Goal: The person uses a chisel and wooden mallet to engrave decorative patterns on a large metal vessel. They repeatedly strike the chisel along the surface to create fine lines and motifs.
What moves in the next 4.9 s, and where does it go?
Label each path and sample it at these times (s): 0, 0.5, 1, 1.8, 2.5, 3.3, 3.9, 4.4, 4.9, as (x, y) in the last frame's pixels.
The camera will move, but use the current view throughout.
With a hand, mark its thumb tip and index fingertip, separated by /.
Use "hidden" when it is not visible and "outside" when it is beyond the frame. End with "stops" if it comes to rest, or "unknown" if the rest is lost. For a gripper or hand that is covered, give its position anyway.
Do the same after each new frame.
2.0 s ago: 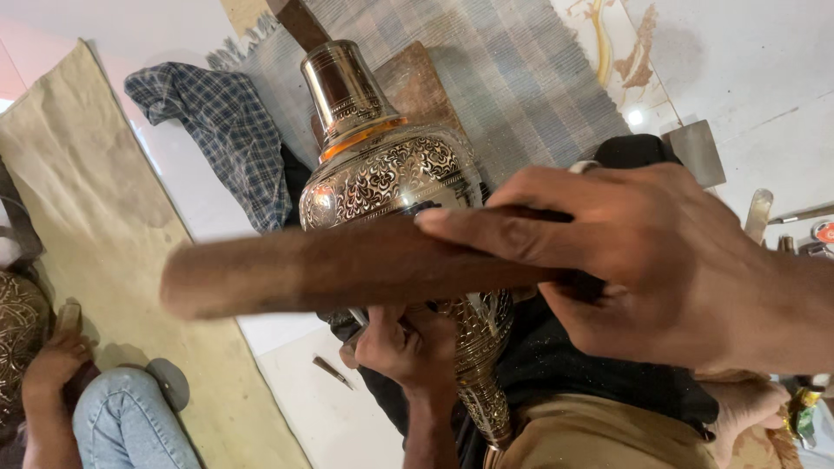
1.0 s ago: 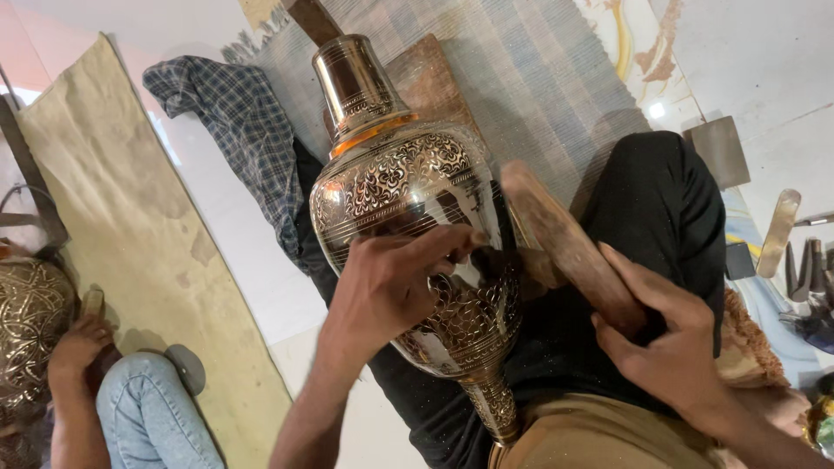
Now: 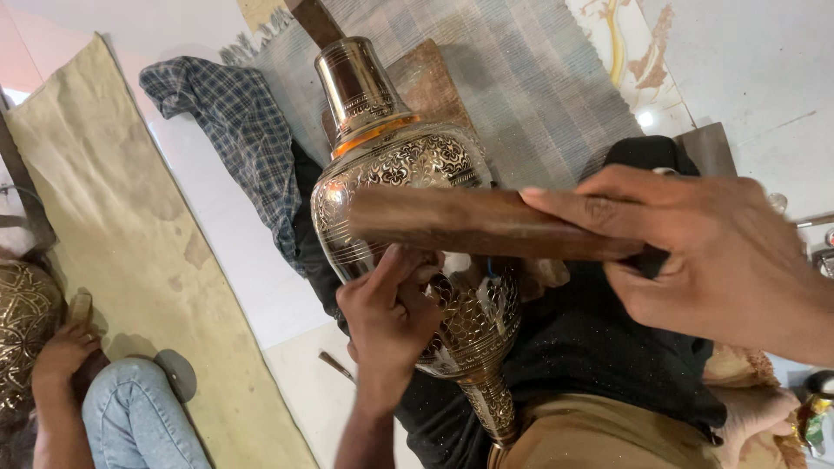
long flat wooden mallet: (534, 225) (490, 234) (467, 251) (574, 290) (441, 238) (479, 244) (522, 184) (593, 266) (553, 267)
small metal engraving chisel: hidden hidden hidden (424, 263) hidden hidden (370, 285) (440, 291) hidden
left hand: (403, 280)/(429, 247) (402, 304)/(390, 279) (400, 303)/(392, 280) (389, 278)/(428, 251) (395, 301)/(401, 270) (406, 300)/(386, 265) (385, 280)/(373, 272) (423, 280)/(432, 271) (419, 296)/(428, 300)
right hand: (617, 276)/(546, 199) (574, 249)/(429, 235) (560, 267)/(426, 224) (599, 351)/(596, 273) (533, 273)/(444, 208) (548, 267)/(409, 243) (553, 244)/(537, 160) (593, 316)/(606, 255) (580, 284)/(491, 251)

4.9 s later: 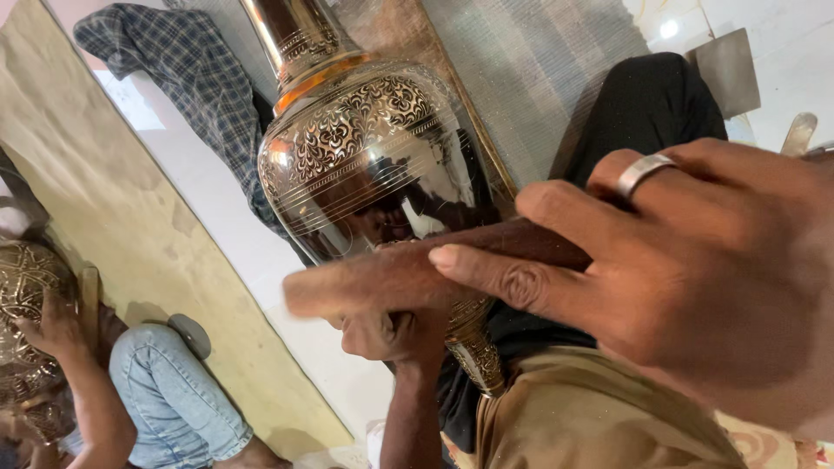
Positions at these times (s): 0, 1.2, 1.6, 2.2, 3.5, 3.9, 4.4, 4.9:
long flat wooden mallet: (521, 254) (573, 275) (567, 281) (554, 246) (489, 223) (604, 241) (562, 274) (589, 247)
small metal engraving chisel: hidden (464, 245) (463, 255) (433, 241) hidden (473, 252) (474, 254) (464, 239)
left hand: (389, 273)/(399, 276) (397, 255)/(460, 237) (399, 269)/(462, 247) (390, 288)/(427, 239) (400, 283)/(405, 265) (409, 285)/(461, 239) (398, 263)/(452, 254) (396, 264)/(457, 225)
right hand: (560, 268)/(436, 244) (584, 329)/(600, 265) (588, 324)/(607, 288) (606, 300)/(601, 219) (592, 252)/(516, 190) (586, 285)/(607, 226) (568, 323)/(590, 265) (607, 298)/(623, 238)

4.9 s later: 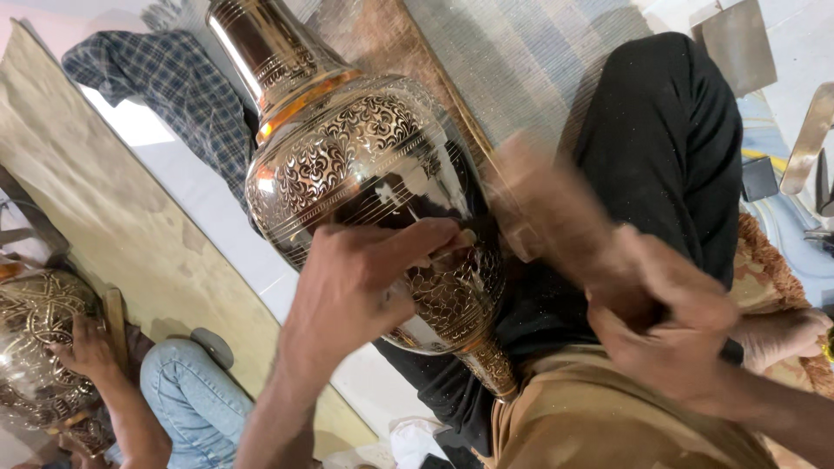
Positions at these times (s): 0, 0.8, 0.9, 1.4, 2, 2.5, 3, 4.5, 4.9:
long flat wooden mallet: (586, 241) (491, 218) (491, 221) (484, 221) (432, 249) (434, 165) (559, 238) (458, 190) (438, 224)
small metal engraving chisel: (456, 242) (398, 254) (391, 256) (355, 263) hidden hidden (442, 230) hidden hidden
left hand: (389, 272)/(447, 229) (378, 288)/(392, 254) (365, 273)/(379, 251) (368, 253)/(352, 248) (376, 270)/(373, 267) (376, 259)/(382, 232) (388, 248)/(442, 207) (372, 277)/(373, 232) (366, 268)/(369, 240)
right hand: (609, 291)/(619, 231) (570, 257)/(488, 190) (569, 254)/(501, 195) (551, 265)/(506, 193) (415, 242)/(274, 233) (575, 219)/(497, 149) (610, 298)/(592, 218) (569, 241)/(475, 182) (545, 245)/(416, 199)

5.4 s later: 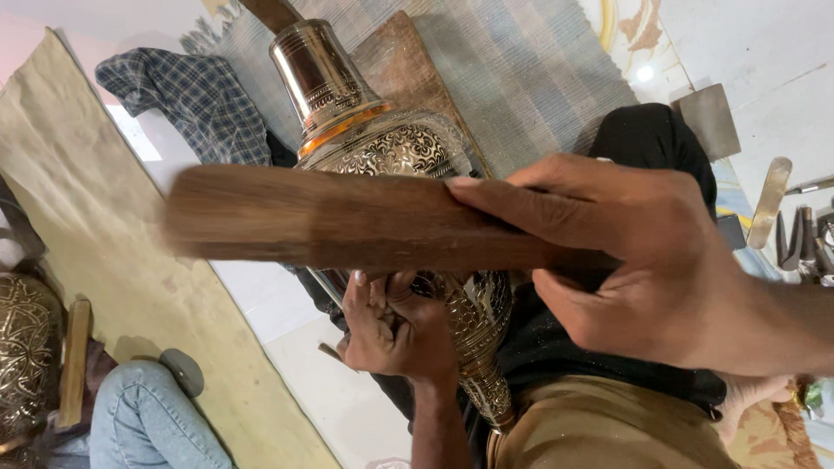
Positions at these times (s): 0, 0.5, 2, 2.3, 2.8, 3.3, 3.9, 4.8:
long flat wooden mallet: (437, 224) (409, 231) (561, 199) (499, 183) (417, 187) (401, 181) (410, 202) (564, 198)
small metal engraving chisel: hidden hidden (441, 213) (392, 226) (377, 230) (341, 244) (379, 227) (435, 202)
left hand: (382, 269)/(362, 257) (388, 270)/(391, 248) (397, 240)/(444, 196) (389, 268)/(393, 215) (396, 269)/(367, 222) (360, 252)/(338, 239) (372, 243)/(353, 225) (392, 222)/(437, 192)
right hand: (540, 259)/(463, 185) (519, 244)/(396, 191) (596, 257)/(603, 171) (568, 219)/(511, 138) (505, 231)/(400, 147) (501, 219)/(392, 139) (463, 212)/(321, 195) (585, 273)/(578, 192)

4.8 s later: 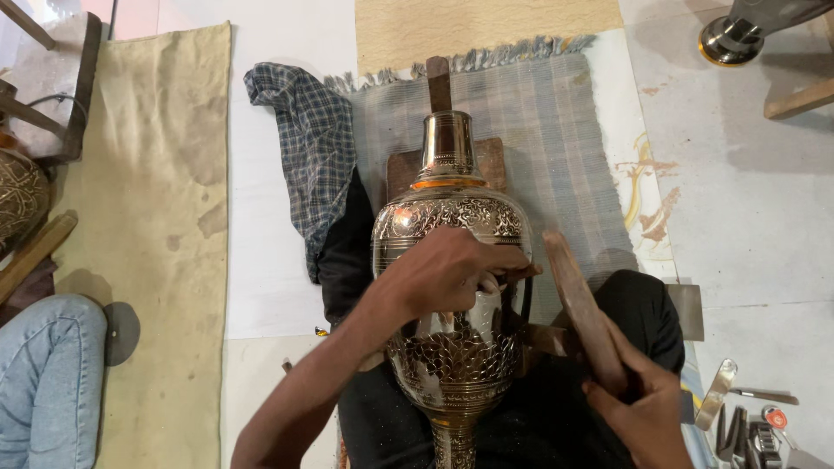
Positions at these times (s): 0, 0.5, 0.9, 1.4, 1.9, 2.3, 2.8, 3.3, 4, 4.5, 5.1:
long flat wooden mallet: (589, 323) (627, 339) (587, 265) (529, 248) (518, 261) (536, 253) (497, 236) (608, 307) (599, 288) (528, 225) (507, 253)
small metal engraving chisel: (519, 272) (523, 287) (499, 259) (461, 275) hidden hidden hidden (502, 266) (503, 262) (453, 265) hidden
left hand: (475, 272)/(525, 265) (490, 279)/(536, 280) (466, 286)/(503, 253) (464, 298)/(457, 265) (451, 293)/(440, 266) (446, 290)/(423, 265) (459, 282)/(465, 254) (455, 273)/(502, 259) (463, 277)/(513, 260) (454, 284)/(458, 260) (441, 289)/(433, 275)
right hand: (586, 390)/(601, 322) (596, 381)/(632, 336) (623, 317)/(634, 240) (591, 289)/(518, 209) (562, 299)/(484, 223) (548, 287)/(454, 241) (553, 280)/(484, 210) (606, 376)/(623, 305) (623, 338)/(625, 264) (600, 279)/(515, 198) (560, 292)/(452, 230)

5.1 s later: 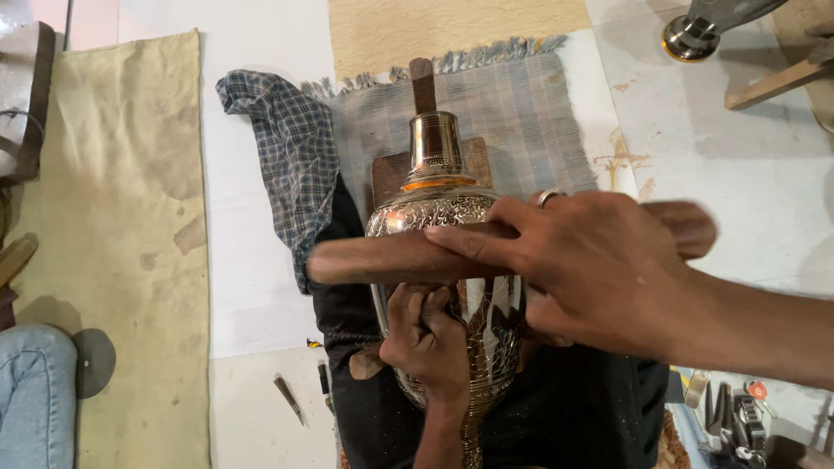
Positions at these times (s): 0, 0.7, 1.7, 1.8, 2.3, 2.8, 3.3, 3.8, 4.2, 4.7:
long flat wooden mallet: (495, 248) (516, 241) (627, 319) (612, 291) (568, 231) (490, 249) (507, 250) (513, 247) (564, 260) (606, 330)
small metal engraving chisel: hidden hidden (502, 274) (500, 263) hidden hidden hidden hidden (462, 254) (503, 268)
left hand: (428, 289)/(419, 275) (433, 281)/(437, 262) (474, 275)/(516, 262) (471, 273)/(509, 257) (437, 273)/(444, 248) (444, 285)/(434, 269) (435, 295)/(422, 271) (439, 286)/(427, 269) (444, 278)/(464, 255) (461, 277)/(509, 261)
right hand: (549, 283)/(439, 228) (564, 265)/(465, 218) (607, 363)/(639, 299) (609, 349)/(624, 287) (634, 262)/(548, 190) (545, 285)/(430, 225) (558, 307)/(439, 237) (558, 277)/(440, 238) (580, 321)/(576, 240) (597, 391)/(625, 326)

